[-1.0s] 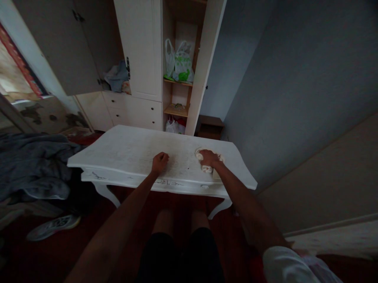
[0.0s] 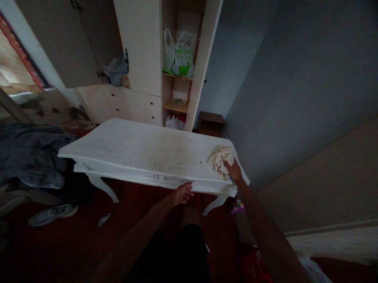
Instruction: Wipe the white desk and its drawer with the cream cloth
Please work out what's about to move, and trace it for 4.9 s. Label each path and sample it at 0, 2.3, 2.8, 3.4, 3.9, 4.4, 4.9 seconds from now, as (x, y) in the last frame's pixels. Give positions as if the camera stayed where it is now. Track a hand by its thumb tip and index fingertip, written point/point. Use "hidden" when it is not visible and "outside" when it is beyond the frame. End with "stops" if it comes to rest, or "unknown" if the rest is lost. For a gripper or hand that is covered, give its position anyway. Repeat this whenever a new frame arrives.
cream cloth: (220, 160) (211, 160) (209, 187) (205, 187) (186, 185) (167, 189) (163, 215)
white desk drawer: (196, 185) (195, 215) (194, 216) (195, 216) (199, 218) (200, 217) (203, 218)
left hand: (193, 183)/(193, 190) (192, 256)/(197, 262) (192, 256)/(199, 261) (193, 257)/(198, 263) (192, 257)/(197, 266) (194, 256)/(197, 268) (193, 258)/(200, 262)
right hand: (224, 160)/(226, 156) (205, 168)/(212, 160) (214, 196)/(219, 189) (199, 185)/(211, 180) (176, 181)/(188, 175) (165, 185)/(166, 177) (159, 212)/(157, 202)

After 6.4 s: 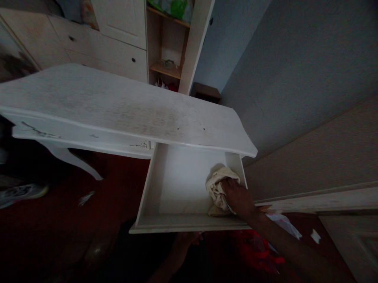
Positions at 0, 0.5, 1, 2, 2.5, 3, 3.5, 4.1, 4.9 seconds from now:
cream cloth: (220, 189) (217, 174) (222, 176) (205, 193) (195, 191) (167, 167) (165, 201) (174, 200) (214, 179)
white desk drawer: (192, 189) (191, 190) (192, 189) (194, 189) (199, 190) (199, 190) (201, 190) (202, 189) (194, 191)
right hand: (229, 190)/(223, 184) (224, 160)/(222, 156) (231, 169)/(227, 166) (204, 195)/(202, 182) (195, 191)/(202, 167) (167, 162)/(170, 146) (161, 193)/(156, 186) (170, 210)/(168, 217) (218, 168)/(217, 159)

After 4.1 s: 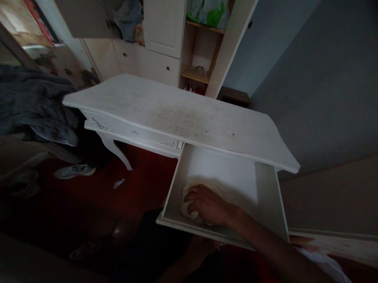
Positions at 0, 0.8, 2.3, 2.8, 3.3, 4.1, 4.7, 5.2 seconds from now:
cream cloth: (196, 201) (237, 188) (193, 175) (177, 210) (240, 229) (248, 175) (235, 177) (236, 181)
white desk drawer: (226, 197) (216, 197) (222, 198) (228, 201) (220, 199) (208, 198) (208, 196) (213, 196)
left hand: (215, 241)/(216, 249) (214, 239)/(214, 248) (215, 232)/(216, 227) (216, 232)/(217, 230) unknown
right hand: (192, 211)/(189, 217) (245, 177)/(244, 168) (195, 164)/(196, 155) (174, 220)/(156, 212) (265, 257)/(235, 249) (268, 186)/(251, 183) (251, 184)/(238, 173) (241, 178)/(250, 165)

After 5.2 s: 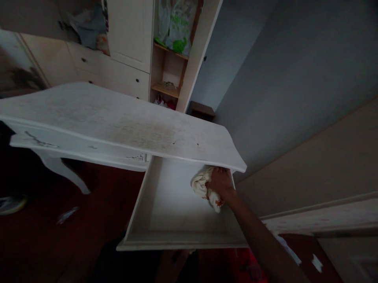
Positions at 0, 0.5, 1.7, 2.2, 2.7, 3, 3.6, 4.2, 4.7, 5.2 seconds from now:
cream cloth: (206, 186) (195, 191) (198, 146) (201, 140) (199, 139) (205, 144) stops
white desk drawer: (185, 206) (188, 205) hidden (190, 208) (190, 207) (190, 206) (190, 205) (193, 203) stops
right hand: (208, 183)/(215, 170) (197, 184)/(200, 175) (199, 140)/(203, 135) (205, 144)/(210, 136) (198, 148)/(202, 135) (211, 140)/(212, 134) (231, 140)/(230, 145) (227, 144)/(229, 145) stops

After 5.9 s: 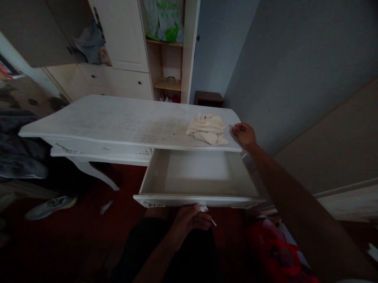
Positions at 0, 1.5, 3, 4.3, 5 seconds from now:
cream cloth: (207, 129) (207, 129) (207, 129) (210, 132) (163, 168)
white desk drawer: (198, 179) (198, 157) (195, 155) stops
left hand: (198, 204)/(207, 211) (194, 152)/(200, 160) (184, 161)/(181, 171) (209, 129)/(211, 117) (156, 164)/(149, 155)

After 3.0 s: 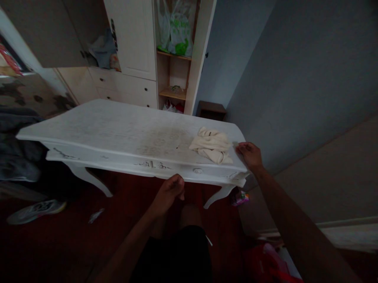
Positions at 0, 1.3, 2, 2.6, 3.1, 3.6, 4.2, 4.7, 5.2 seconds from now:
cream cloth: (211, 146) (215, 148) (163, 183) (194, 185) (209, 198) (232, 193) (229, 200) (188, 188) (187, 183)
left hand: (187, 181)/(183, 190) (214, 146)/(217, 134) (156, 178)/(149, 168) (190, 181)/(182, 167) (200, 183)/(196, 179) (235, 183)/(231, 174) (228, 186)/(226, 182) (183, 179)/(181, 176) (182, 175)/(180, 169)

